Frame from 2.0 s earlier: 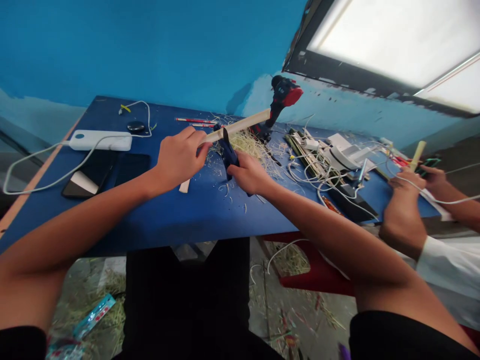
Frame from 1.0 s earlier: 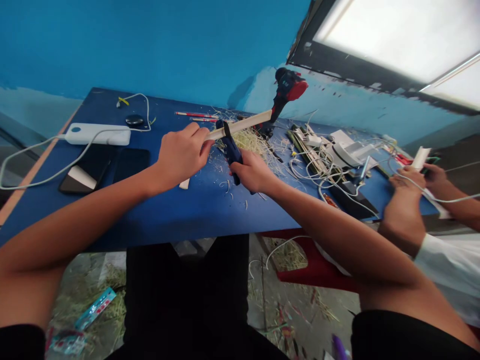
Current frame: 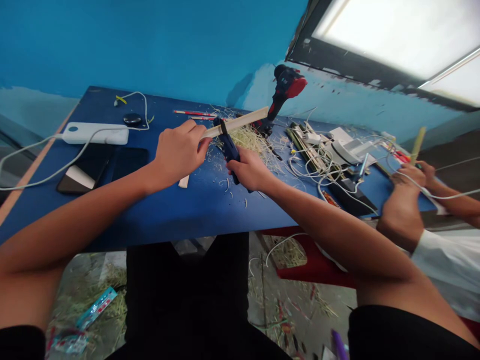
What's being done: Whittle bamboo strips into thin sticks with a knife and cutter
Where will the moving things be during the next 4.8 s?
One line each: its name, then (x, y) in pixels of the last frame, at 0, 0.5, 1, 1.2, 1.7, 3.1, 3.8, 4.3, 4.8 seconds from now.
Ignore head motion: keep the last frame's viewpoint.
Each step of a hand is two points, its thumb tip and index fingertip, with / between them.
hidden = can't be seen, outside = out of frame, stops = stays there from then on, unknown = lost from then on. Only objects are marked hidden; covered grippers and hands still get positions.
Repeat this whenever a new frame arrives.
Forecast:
long flat bamboo strip: (233, 124) (231, 123) (223, 124) (220, 129) (218, 135) (231, 125) stops
dark blue hand cutter: (229, 149) (230, 149) (225, 149) (223, 151) (221, 156) (229, 150) stops
left hand: (207, 140)/(206, 138) (206, 139)/(204, 138) (202, 139)/(200, 142) (202, 141)/(198, 146) (202, 146)/(197, 150) (208, 142)/(198, 156) (207, 138)/(201, 157) stops
right hand: (229, 166)/(229, 163) (222, 158)/(230, 164) (215, 158)/(226, 170) (215, 163)/(225, 173) (216, 167)/(224, 176) (229, 162)/(232, 163) (226, 165)/(228, 164) (230, 165)/(228, 162) (231, 166)/(228, 163)

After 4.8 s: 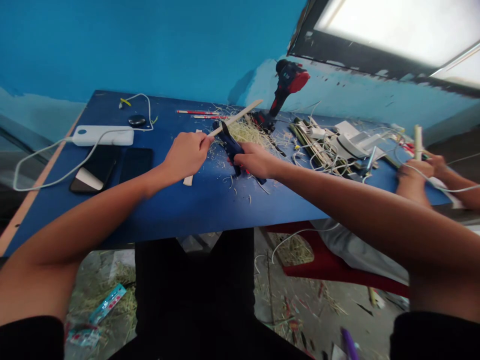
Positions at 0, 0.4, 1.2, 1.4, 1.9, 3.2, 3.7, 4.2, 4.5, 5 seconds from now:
long flat bamboo strip: (231, 121) (231, 122) (230, 122) (230, 122) (231, 122) (232, 122) (225, 125) (227, 133) (224, 128) (236, 120)
left hand: (211, 138)/(206, 155) (211, 137)/(206, 156) (211, 137)/(204, 155) (211, 137)/(204, 156) (211, 137)/(205, 155) (211, 140)/(208, 149) (207, 143)/(201, 143) (210, 149)/(203, 150) (207, 146)/(202, 146) (211, 143)/(207, 155)
right hand: (234, 163)/(231, 160) (234, 163)/(231, 161) (233, 163)/(231, 160) (234, 163)/(231, 160) (234, 163)/(231, 160) (230, 161)/(234, 162) (227, 161)/(227, 163) (220, 166)/(229, 168) (224, 160)/(232, 165) (233, 161)/(234, 156)

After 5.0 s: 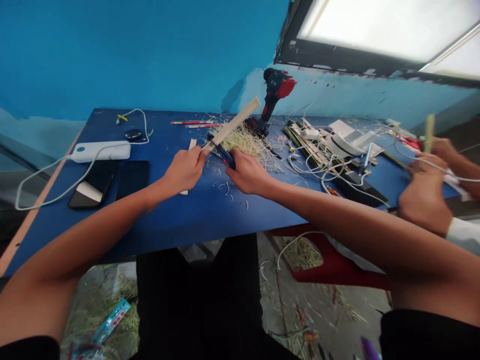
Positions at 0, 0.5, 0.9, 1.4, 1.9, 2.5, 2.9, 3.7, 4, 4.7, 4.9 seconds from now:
long flat bamboo strip: (227, 129) (222, 129) (228, 130) (233, 128) (230, 133) (238, 134) (235, 129) (225, 126) (231, 126) (233, 110) (236, 128)
left hand: (205, 152)/(202, 164) (205, 149)/(199, 166) (208, 150)/(202, 165) (216, 151)/(202, 167) (216, 154)/(202, 170) (219, 156)/(203, 173) (218, 158)/(203, 173) (213, 151)/(197, 164) (210, 146)/(196, 157) (195, 130)/(190, 133) (205, 146)/(198, 143)
right hand: (227, 168)/(228, 163) (228, 166)/(226, 163) (226, 162)/(216, 146) (234, 170)/(224, 158) (234, 171)/(228, 162) (236, 176)/(218, 156) (232, 168)/(217, 152) (234, 166)/(219, 149) (235, 170)/(229, 165) (233, 171)/(221, 161) (228, 174)/(212, 156)

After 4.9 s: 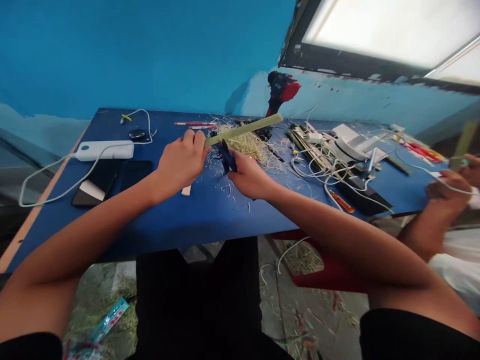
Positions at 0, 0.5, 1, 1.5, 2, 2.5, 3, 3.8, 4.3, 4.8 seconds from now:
long flat bamboo strip: (240, 130) (241, 134) (242, 132) (239, 134) (232, 131) (234, 131) (235, 132) (234, 133) (224, 130) (222, 129)
dark blue hand cutter: (228, 159) (229, 157) (230, 157) (229, 155) (224, 150) (226, 150) (224, 153) (225, 158) (219, 153) (217, 152)
left hand: (209, 148)/(201, 144) (216, 148)/(207, 146) (219, 147)/(210, 147) (215, 150)/(208, 149) (210, 145)/(201, 146) (212, 148)/(205, 148) (212, 148)/(204, 153) (211, 148)/(206, 158) (206, 143)/(201, 155) (205, 143)/(198, 148)
right hand: (230, 176)/(215, 157) (231, 173)/(220, 156) (230, 173)/(221, 157) (226, 169)/(222, 159) (215, 157)/(221, 159) (218, 158)/(223, 161) (219, 165)/(219, 161) (217, 176)/(221, 167) (216, 170)/(218, 163) (213, 168)/(218, 164)

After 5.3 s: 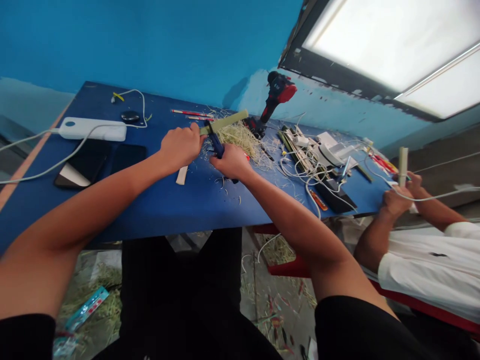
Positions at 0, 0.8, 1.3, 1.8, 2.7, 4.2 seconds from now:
long flat bamboo strip: (222, 123) (241, 121) (245, 121) (236, 124) (237, 124) hidden
dark blue hand cutter: (217, 146) (227, 152) (229, 150) (224, 144) (224, 143) (220, 143)
left hand: (205, 136)/(195, 134) (223, 135)/(208, 159) (213, 138)/(211, 158) (210, 138)/(205, 149) (210, 137)/(203, 147) unknown
right hand: (211, 158)/(218, 157) (222, 171)/(217, 155) (224, 163)/(221, 155) (218, 155)/(223, 153) (219, 155)/(222, 154) (211, 158)/(217, 154)

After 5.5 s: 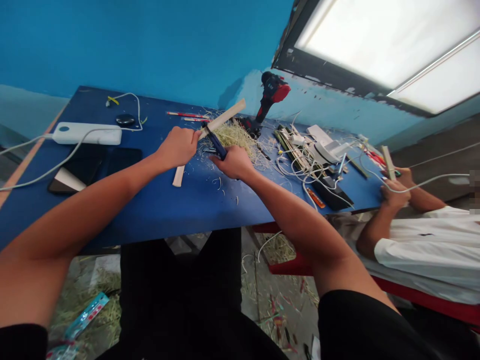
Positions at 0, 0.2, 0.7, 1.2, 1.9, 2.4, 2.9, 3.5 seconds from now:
long flat bamboo strip: (219, 121) (217, 124) (216, 121) (221, 126) (231, 131) stops
dark blue hand cutter: (218, 147) (217, 149) (218, 148) (221, 151) (230, 156) stops
left hand: (199, 132)/(195, 148) (199, 135)/(192, 153) (197, 136)/(194, 151) (202, 140)/(197, 149) (210, 138)/(205, 144) (195, 141)/(203, 136) (206, 143)/(206, 138) (206, 145)/(207, 141)
right hand: (209, 157)/(222, 163) (210, 158)/(219, 165) (219, 159)/(223, 164) (224, 163)/(227, 168) (233, 171)/(240, 171) (229, 170)/(230, 171) stops

